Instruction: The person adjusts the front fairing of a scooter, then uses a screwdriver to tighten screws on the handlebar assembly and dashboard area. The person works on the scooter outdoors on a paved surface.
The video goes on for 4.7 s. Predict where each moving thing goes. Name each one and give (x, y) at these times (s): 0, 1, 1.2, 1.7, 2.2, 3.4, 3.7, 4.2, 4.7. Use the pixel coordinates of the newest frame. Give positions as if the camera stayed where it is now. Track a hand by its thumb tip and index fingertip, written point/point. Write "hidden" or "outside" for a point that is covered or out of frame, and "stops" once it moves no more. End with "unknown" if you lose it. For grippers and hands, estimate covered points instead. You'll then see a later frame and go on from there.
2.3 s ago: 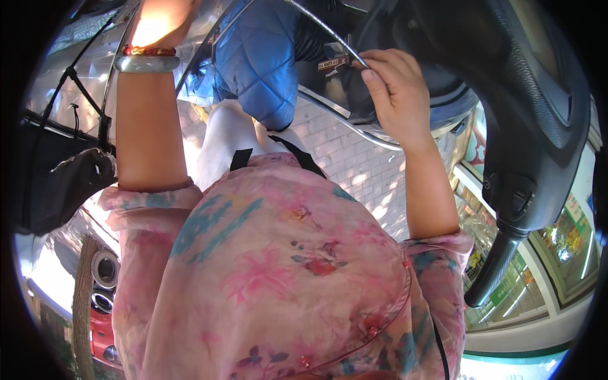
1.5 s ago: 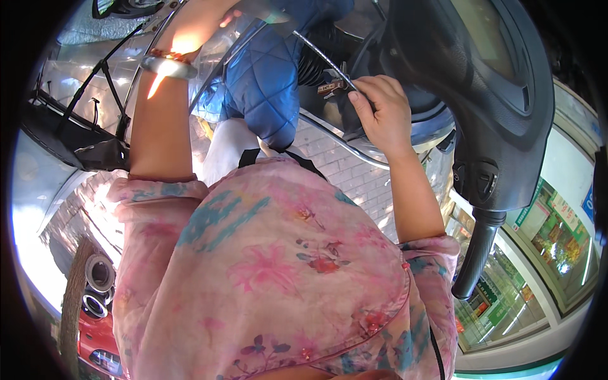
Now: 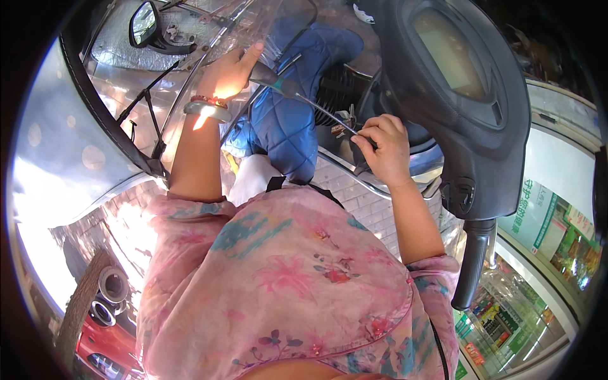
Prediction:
left hand: (260, 50)/(252, 62) (262, 60)/(259, 54) (264, 52)/(251, 65) (267, 58)/(260, 57) (260, 57)/(261, 58) (268, 74)/(266, 63) (263, 66)/(255, 75) (265, 62)/(258, 63) (260, 64)/(262, 57)

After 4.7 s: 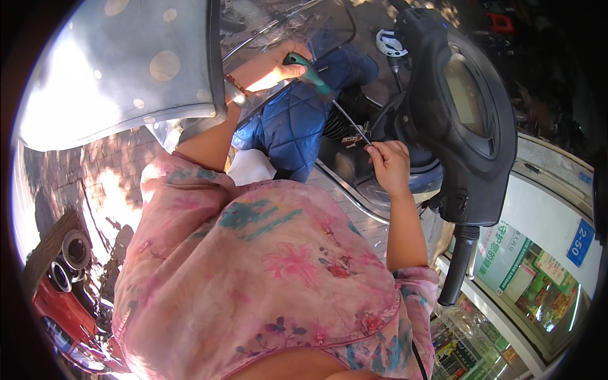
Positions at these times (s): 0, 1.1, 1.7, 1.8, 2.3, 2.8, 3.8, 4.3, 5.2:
left hand: (313, 62)/(310, 57) (308, 65)/(294, 62) (309, 67)/(307, 58) (311, 63)/(312, 55) (303, 76)/(312, 60) (309, 50)/(324, 41) (313, 53)/(300, 67) (309, 69)/(316, 61) (306, 76)/(308, 74)
right hand: (367, 149)/(373, 147) (367, 150)/(372, 147) (368, 151)/(372, 148) (369, 151)/(373, 149) (421, 181)/(426, 173) (387, 158)/(364, 139) (394, 168)/(391, 159) (372, 156)/(379, 154) (372, 156)/(379, 158)

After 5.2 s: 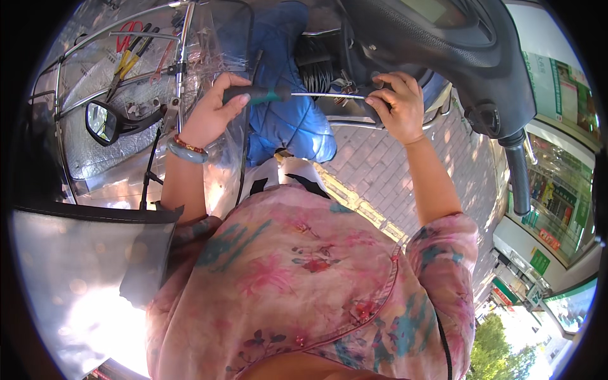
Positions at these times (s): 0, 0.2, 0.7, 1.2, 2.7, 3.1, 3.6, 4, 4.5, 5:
green and black long screwdriver: (293, 94) (295, 92) (298, 88) (299, 91) (299, 99) (301, 113) (301, 112) (298, 110) (298, 113) (297, 116)
left hand: (249, 96)/(249, 89) (246, 96)/(247, 81) (247, 101)/(249, 78) (247, 76)/(251, 76) (252, 99)/(251, 78) (271, 112)/(271, 119) (267, 123)/(271, 112) (262, 127)/(269, 108) (255, 129)/(269, 108) (251, 131)/(265, 109)
right hand: (370, 102)/(377, 98) (371, 101)/(377, 95) (426, 92)/(433, 79) (368, 100)/(374, 94) (380, 96)/(360, 94) (381, 119)/(384, 111) (392, 119)/(427, 105) (399, 122)/(433, 112) (403, 122)/(440, 118) (403, 123)/(440, 118)

